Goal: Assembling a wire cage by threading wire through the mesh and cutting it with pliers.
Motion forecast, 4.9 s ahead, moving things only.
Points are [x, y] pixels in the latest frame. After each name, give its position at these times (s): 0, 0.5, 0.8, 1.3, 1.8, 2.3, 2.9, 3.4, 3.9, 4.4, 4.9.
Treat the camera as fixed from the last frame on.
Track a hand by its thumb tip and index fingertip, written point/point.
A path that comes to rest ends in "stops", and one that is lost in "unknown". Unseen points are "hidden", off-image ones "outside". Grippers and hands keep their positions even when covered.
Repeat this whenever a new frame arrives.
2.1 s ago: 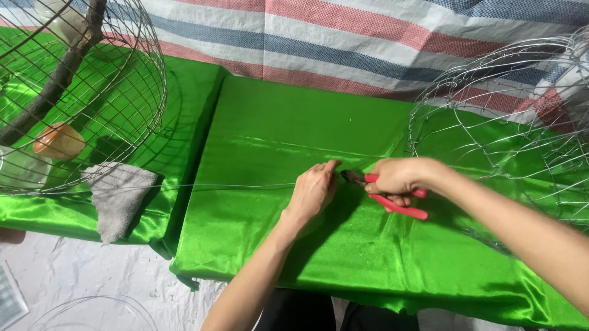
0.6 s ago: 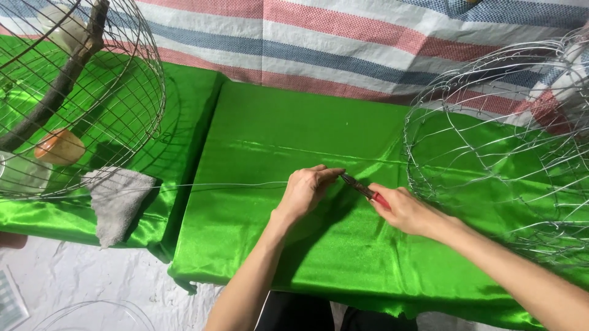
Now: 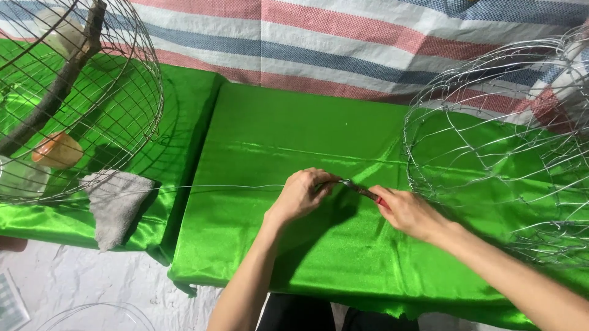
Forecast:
red-handled pliers: [375, 198] [359, 209] [366, 203] [380, 198] [397, 169] [392, 154] [383, 156] [380, 166] [375, 162] [367, 166] [365, 162]
long thin wire strand: [193, 187] [191, 186] [197, 188] [198, 187] [175, 198] [173, 208] [176, 203] [183, 199] stops
left hand: [333, 186]/[338, 183] [319, 171]/[326, 166] [329, 171]/[331, 168] [327, 168]/[331, 167] [327, 174]/[328, 170] [331, 196]/[331, 191] [330, 195]/[332, 190] [328, 193]/[333, 188] [323, 195]/[329, 191] [318, 194]/[322, 189] [317, 191]/[322, 186]
right hand: [383, 210]/[371, 196] [364, 225]/[354, 211] [358, 207]/[357, 206] [374, 201]/[375, 210] [414, 180]/[402, 169] [384, 168]/[382, 150] [377, 165]/[381, 154] [379, 166]/[388, 156] [382, 166]/[380, 160] [369, 173]/[367, 160] [365, 174]/[369, 155]

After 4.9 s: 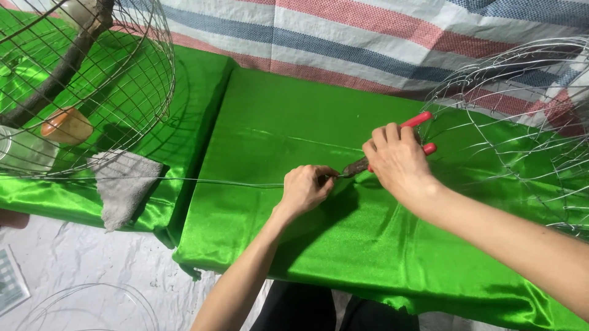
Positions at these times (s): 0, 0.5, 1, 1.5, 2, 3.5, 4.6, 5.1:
red-handled pliers: [379, 154] [372, 153] [371, 154] [374, 158] [382, 168] [374, 158] [375, 167] [378, 169]
right hand: [379, 166]/[384, 147] [371, 166]/[378, 147] [373, 165]/[377, 149] [370, 166]/[382, 151] [386, 164]/[391, 160] [372, 166]/[381, 150] [373, 164]/[385, 159] [382, 160]/[386, 157]

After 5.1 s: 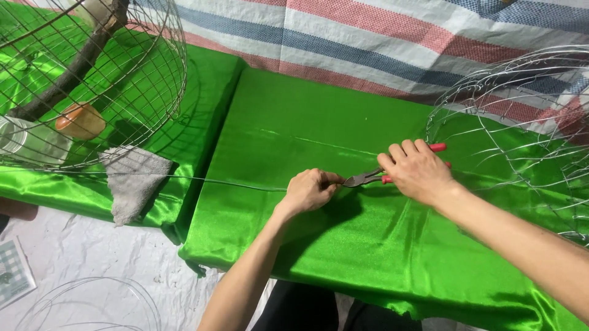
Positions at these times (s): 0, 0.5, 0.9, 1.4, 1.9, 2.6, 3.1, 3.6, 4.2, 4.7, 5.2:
red-handled pliers: [387, 173] [387, 176] [405, 181] [394, 180] [408, 217] [325, 225] [328, 230] stops
long thin wire strand: [201, 179] [201, 179] [204, 180] [197, 181] [214, 182] [248, 199] [235, 206] [255, 211] [278, 195] [274, 206] [279, 198]
left hand: [335, 186]/[344, 182] [337, 189]/[344, 185] [335, 185]/[344, 179] [346, 176]/[345, 172] [367, 175]/[376, 167] [388, 176]/[407, 174] [388, 207]/[389, 202] [405, 277]/[418, 258] [253, 220]/[251, 193] [222, 200]/[217, 194] [213, 222]/[217, 184]
right hand: [389, 164]/[394, 162] [388, 175]/[391, 166] [418, 197]/[409, 177] [402, 183]/[391, 167] [385, 207]/[383, 216] [310, 228]/[317, 215] [397, 242]/[389, 225] [446, 240]/[432, 235] [455, 241]/[448, 238] [462, 245]/[456, 244] [442, 230]/[437, 226]

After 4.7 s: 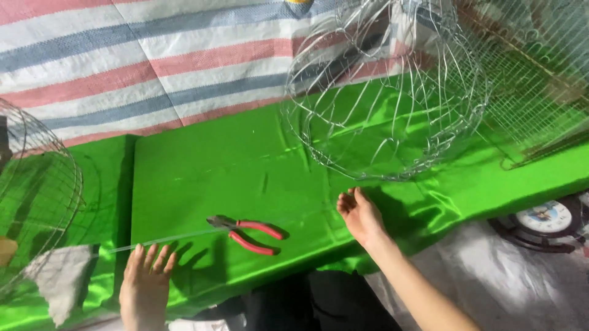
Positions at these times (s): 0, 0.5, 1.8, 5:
long thin wire strand: [193, 235] [198, 228] hidden [165, 288]
silver dome-shaped wire cage frame: [387, 90] [387, 90] [387, 90] [299, 92]
left hand: [137, 253]/[140, 251] [128, 273]/[120, 242] [269, 196]/[283, 199] [206, 202]/[212, 190]
right hand: [357, 187]/[351, 189] [342, 183]/[337, 183] [447, 48]/[450, 13] [356, 40]/[379, 31]

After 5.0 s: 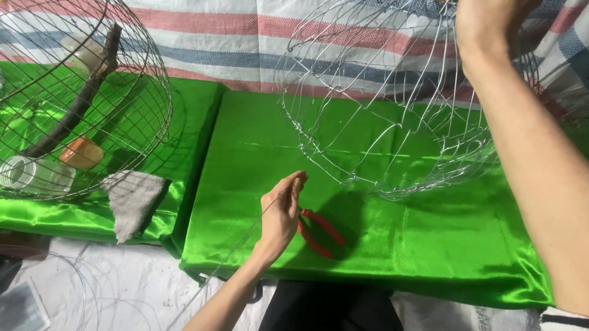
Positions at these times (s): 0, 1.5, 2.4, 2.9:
long thin wire strand: [235, 250] [176, 239] hidden hidden
silver dome-shaped wire cage frame: [400, 97] hidden [390, 105] [393, 106]
left hand: [298, 181]/[304, 171] [314, 178]/[321, 171] [315, 171]/[318, 174] [297, 169]/[301, 165]

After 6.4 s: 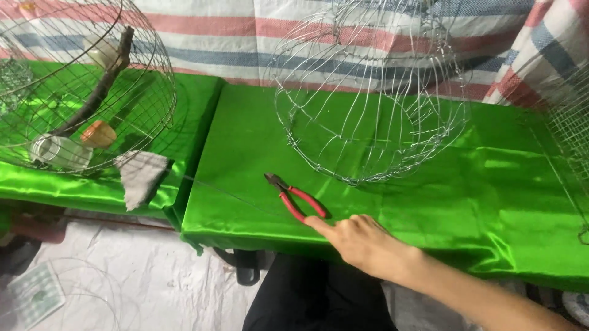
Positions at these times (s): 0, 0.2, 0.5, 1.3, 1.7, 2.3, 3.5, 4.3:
long thin wire strand: [221, 191] [202, 174] [187, 157] [182, 38] [219, 89] [245, 114] [210, 140] [272, 157]
right hand: [356, 233]/[313, 218] [334, 218]/[291, 206] [318, 201]/[297, 197] [288, 166]/[284, 176] [305, 192]/[298, 188] [380, 162]/[387, 136] [390, 101]/[392, 129] [378, 132]/[381, 152]

